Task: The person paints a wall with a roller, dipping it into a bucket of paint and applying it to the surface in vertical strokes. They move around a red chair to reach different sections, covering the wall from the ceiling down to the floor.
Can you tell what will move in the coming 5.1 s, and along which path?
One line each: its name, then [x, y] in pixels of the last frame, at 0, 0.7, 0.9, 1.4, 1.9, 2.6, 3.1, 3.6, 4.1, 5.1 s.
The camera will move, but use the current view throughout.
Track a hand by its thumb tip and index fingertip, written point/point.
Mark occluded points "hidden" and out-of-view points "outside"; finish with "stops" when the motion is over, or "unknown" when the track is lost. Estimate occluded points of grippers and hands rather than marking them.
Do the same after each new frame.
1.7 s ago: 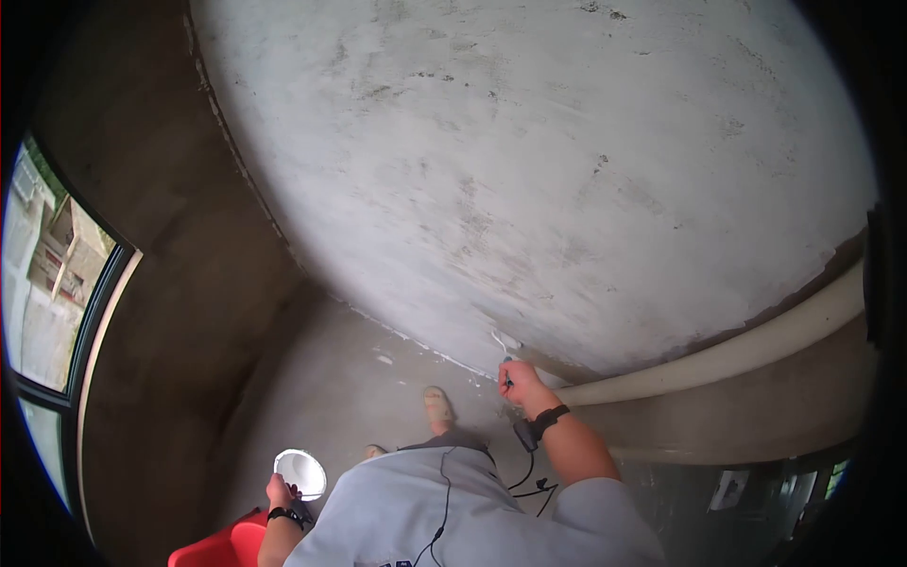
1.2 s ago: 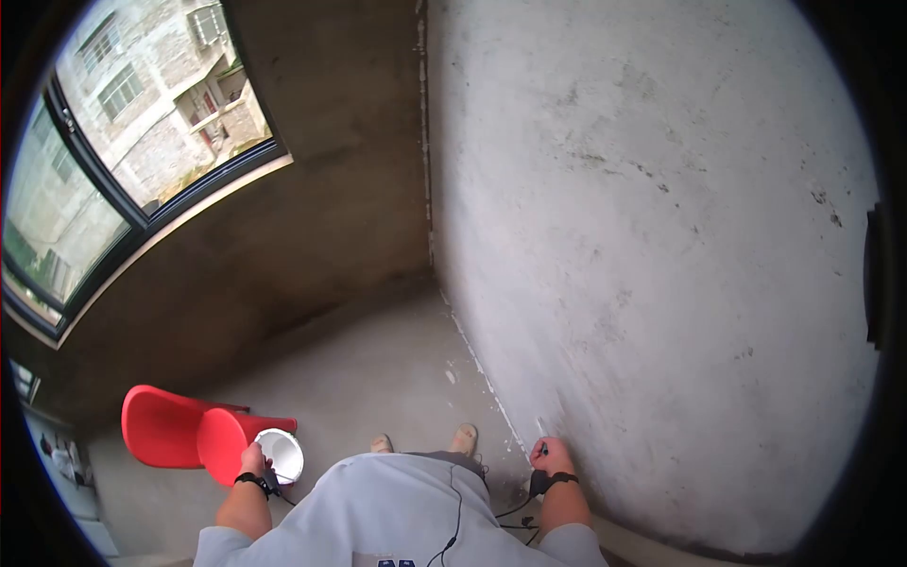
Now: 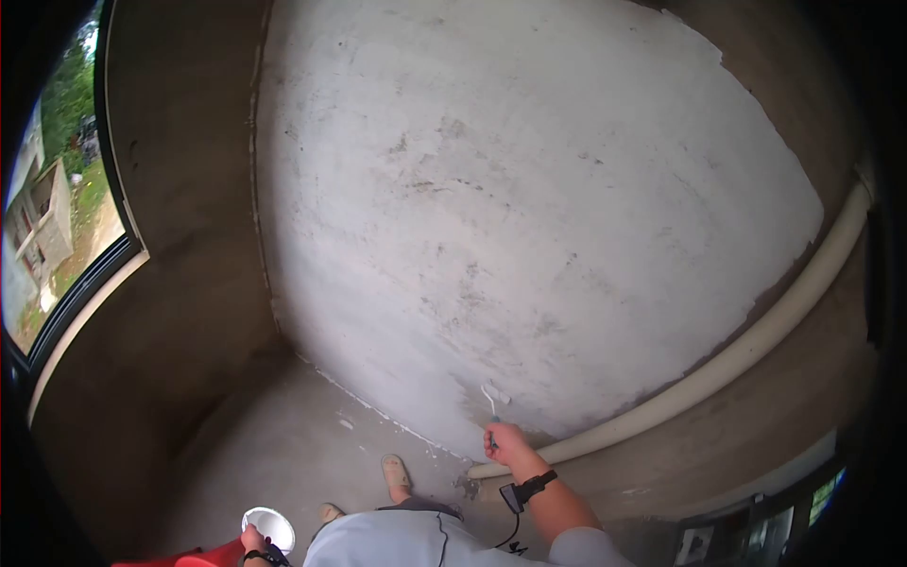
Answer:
small paint roller with teal handle: [493, 407] [487, 405] [475, 409] [462, 408] [467, 407] [482, 414] [504, 408] [483, 398] [452, 390] [424, 388]
white paint bucket: [268, 532] [262, 518] [262, 524] [273, 532] [275, 519] [256, 502] [250, 538] [266, 535] [264, 520] outside
left hand: [251, 525]/[255, 524] [240, 509]/[244, 511] [239, 514]/[244, 517] [245, 528]/[249, 531] [246, 510]/[251, 513] [237, 496]/[241, 500] [235, 528]/[240, 530] [242, 527]/[247, 528] [242, 519]/[246, 522] outside
right hand: [487, 429]/[488, 433] [481, 421]/[487, 426] [470, 414]/[475, 418] [460, 412]/[465, 414] [466, 410]/[470, 411] [471, 447]/[472, 453] [493, 448]/[498, 450] [469, 433]/[468, 439] [451, 412]/[454, 417] [424, 400]/[427, 401]

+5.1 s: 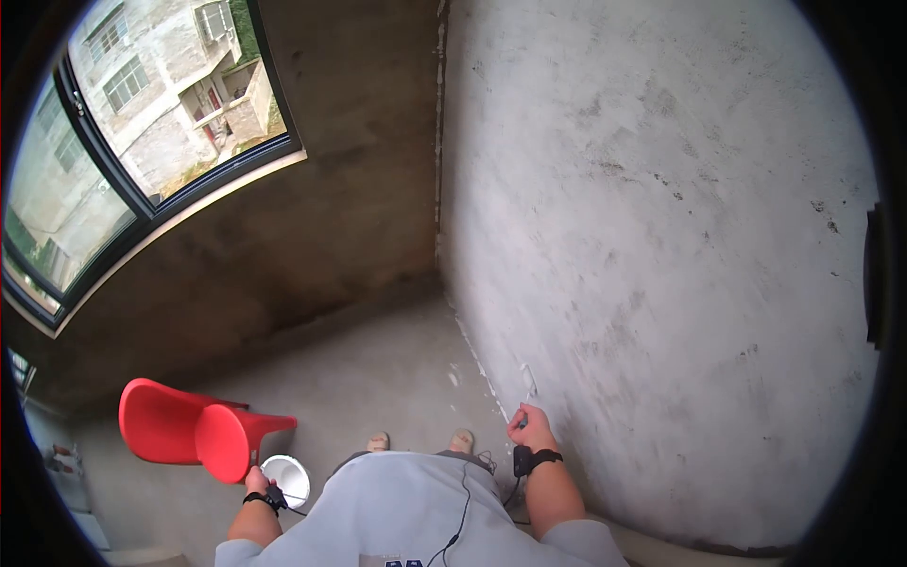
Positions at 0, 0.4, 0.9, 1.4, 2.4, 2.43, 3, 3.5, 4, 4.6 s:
small paint roller with teal handle: [529, 394] [545, 412] [575, 447] [553, 422] [533, 407] [534, 410] [567, 468] [561, 460] [549, 441] [544, 436]
white paint bucket: [285, 481] [295, 444] [318, 409] [305, 422] [285, 471] [285, 468] [308, 409] [313, 409] [298, 434] [284, 460]
left hand: [257, 468]/[265, 470] [278, 432]/[283, 435] [305, 396]/[307, 401] [292, 410]/[294, 414] [264, 456]/[269, 460] [263, 453]/[268, 457] [294, 395]/[294, 402] [300, 391]/[301, 395] [276, 416]/[281, 423] [262, 443]/[265, 447]
right hand: [522, 405]/[523, 409] [533, 430]/[534, 437] [543, 475]/[538, 484] [536, 441]/[536, 449] [525, 422]/[527, 427] [526, 425]/[527, 430] [535, 485]/[529, 493] [540, 473]/[537, 480] [538, 450]/[542, 458] [531, 444]/[535, 448]

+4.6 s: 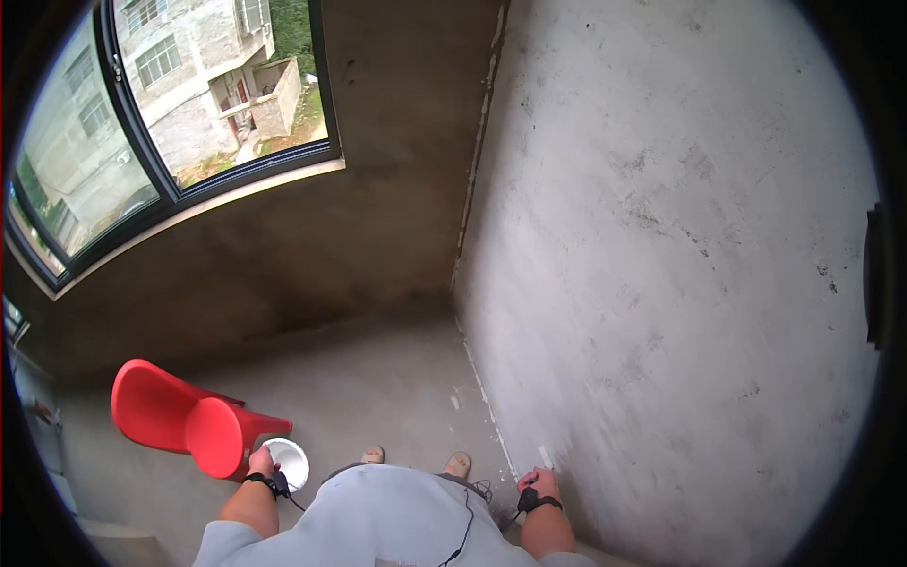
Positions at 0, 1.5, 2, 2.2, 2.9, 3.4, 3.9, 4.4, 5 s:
small paint roller with teal handle: [546, 465] [570, 500] [562, 486] [558, 483] [563, 488] [572, 500] [583, 516] [573, 507] [568, 493]
white paint bucket: [283, 465] [333, 409] [330, 438] [325, 448] [324, 450] [316, 420] [322, 402] [322, 409] [320, 441]
left hand: [263, 446]/[266, 450] [324, 390]/[324, 391] [311, 419]/[310, 422] [303, 426]/[301, 428] [303, 430]/[302, 433] [306, 399]/[305, 401] [317, 384]/[316, 385] [312, 390]/[312, 392] [302, 421]/[301, 424]
right hand: [533, 472]/[536, 476] [544, 507]/[544, 515] [548, 492]/[549, 500] [545, 492]/[544, 500] [546, 502]/[546, 510] [566, 507]/[564, 515] [558, 528]/[551, 534] [562, 511]/[560, 519] [560, 499]/[564, 505]

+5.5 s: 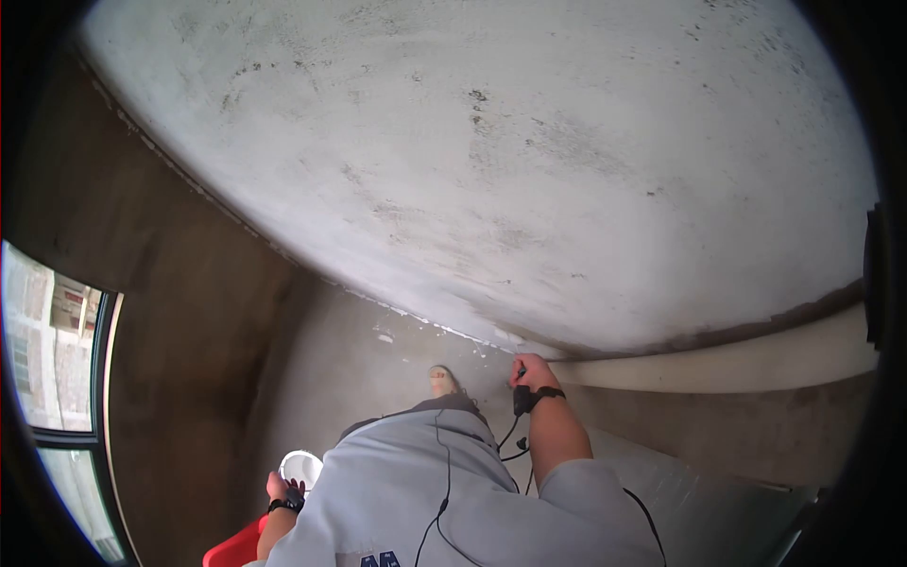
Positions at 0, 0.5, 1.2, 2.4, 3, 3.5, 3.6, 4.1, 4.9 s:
small paint roller with teal handle: [516, 352] [531, 364] [554, 382] [540, 355] [536, 356] [537, 361] [539, 367] [570, 400] [574, 367]
white paint bucket: [302, 472] [290, 443] [294, 474] [332, 466] [321, 466] [309, 478] [306, 478] [304, 474] [331, 489]
left hand: [274, 467]/[280, 472] [271, 445]/[274, 445] [280, 465]/[282, 465] [305, 465]/[309, 464] [298, 467]/[303, 469] [288, 475]/[290, 476] [285, 479]/[287, 480] [290, 467]/[293, 468] [311, 488]/[312, 490]
right hand: [516, 355]/[520, 365] [524, 392]/[525, 402] [536, 414]/[535, 425] [540, 385]/[542, 380] [536, 368]/[540, 374] [534, 376]/[537, 382] [531, 385]/[534, 391] [557, 427]/[555, 436] [561, 376]/[563, 380]

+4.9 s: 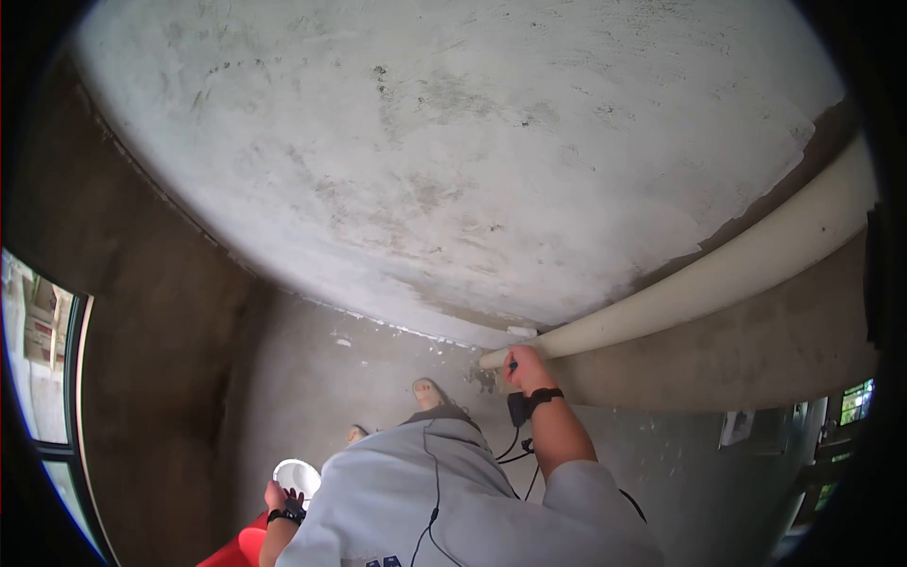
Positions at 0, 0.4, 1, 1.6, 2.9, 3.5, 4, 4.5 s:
small paint roller with teal handle: [522, 339] [516, 338] [502, 339] [512, 341] [503, 341] [487, 354] [474, 329] [457, 326]
white paint bucket: [296, 482] [298, 489] [282, 482] [287, 463] [288, 479] [279, 465] [286, 473] [287, 499]
left hand: [276, 482]/[277, 483] [277, 492]/[278, 494] [265, 478]/[267, 479] [265, 460]/[269, 461] [268, 476]/[269, 477] [260, 461]/[264, 461] [264, 472]/[267, 473] [265, 503]/[269, 504]
right hand: [510, 349]/[512, 352] [503, 350]/[504, 351] [482, 372]/[482, 380] [495, 370]/[499, 378] [496, 362]/[500, 369] [485, 383]/[488, 390] [473, 357]/[481, 362] [456, 338]/[467, 338]

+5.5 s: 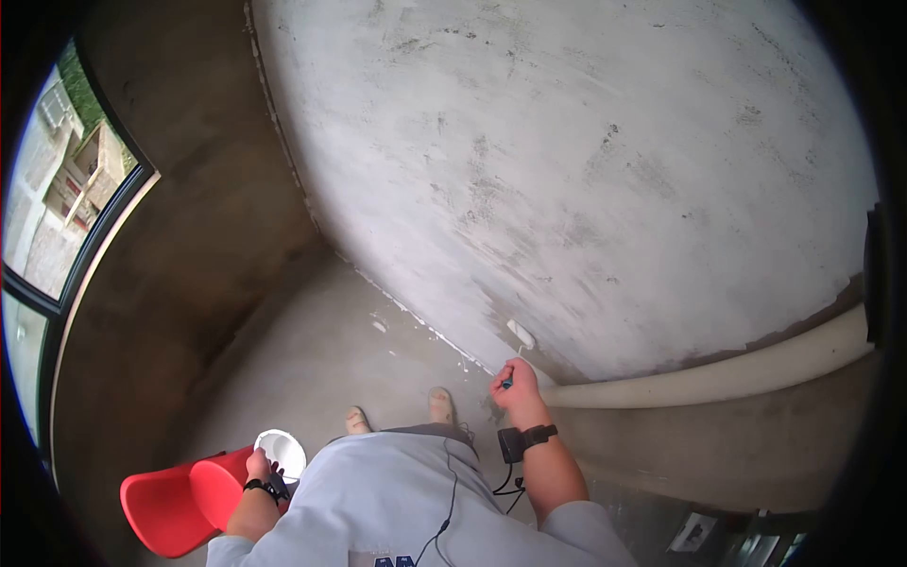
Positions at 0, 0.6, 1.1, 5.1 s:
small paint roller with teal handle: [520, 349] [520, 342] [502, 339] hidden
white paint bucket: [279, 455] [285, 440] [299, 488] hidden
left hand: [262, 450]/[264, 451] [269, 437]/[273, 439] [281, 486]/[285, 487] unknown
right hand: [507, 362]/[512, 367] [504, 362]/[511, 369] [498, 342]/[505, 345] unknown

